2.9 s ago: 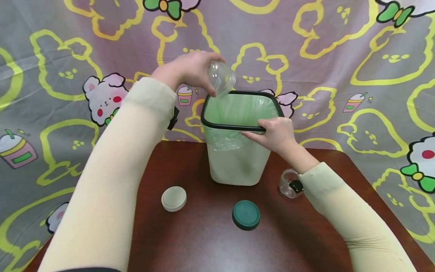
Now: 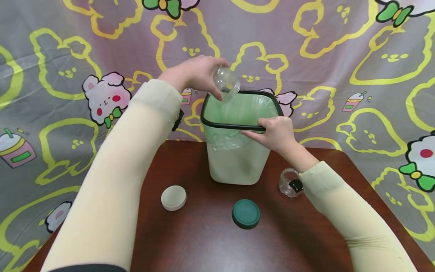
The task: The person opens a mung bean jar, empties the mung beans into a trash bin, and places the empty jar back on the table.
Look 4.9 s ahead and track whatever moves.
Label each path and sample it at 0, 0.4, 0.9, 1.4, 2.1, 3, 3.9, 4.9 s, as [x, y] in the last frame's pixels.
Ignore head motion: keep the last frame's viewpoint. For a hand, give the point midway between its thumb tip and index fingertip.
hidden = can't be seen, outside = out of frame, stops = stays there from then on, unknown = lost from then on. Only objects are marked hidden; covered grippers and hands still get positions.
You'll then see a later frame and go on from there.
clear plastic jar: [226, 83] [226, 82] [224, 84] [222, 75] [209, 68] [205, 69] [225, 87] [226, 84]
left hand: [226, 80] [226, 81] [223, 82] [222, 75] [212, 64] [206, 63] [227, 84] [228, 82]

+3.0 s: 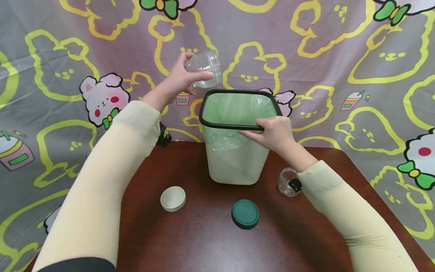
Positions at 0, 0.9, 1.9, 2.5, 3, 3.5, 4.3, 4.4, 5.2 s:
clear plastic jar: [203, 70] [223, 87] [224, 84] [217, 76] [212, 70] [207, 69] [195, 74] [192, 75] [171, 77]
left hand: [204, 64] [225, 84] [226, 83] [218, 75] [215, 68] [207, 63] [195, 69] [193, 69] [174, 72]

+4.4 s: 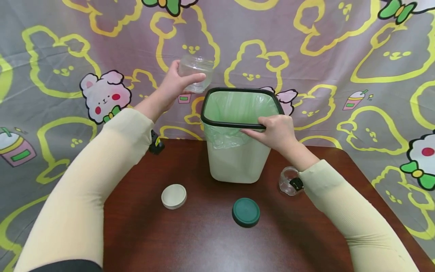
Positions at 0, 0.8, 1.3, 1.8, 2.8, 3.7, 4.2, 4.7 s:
clear plastic jar: [195, 74] [174, 76] [159, 83] [143, 106] [142, 140] [151, 162] [154, 167] [154, 168]
left hand: [196, 68] [176, 71] [162, 77] [143, 101] [141, 137] [150, 160] [153, 165] [153, 167]

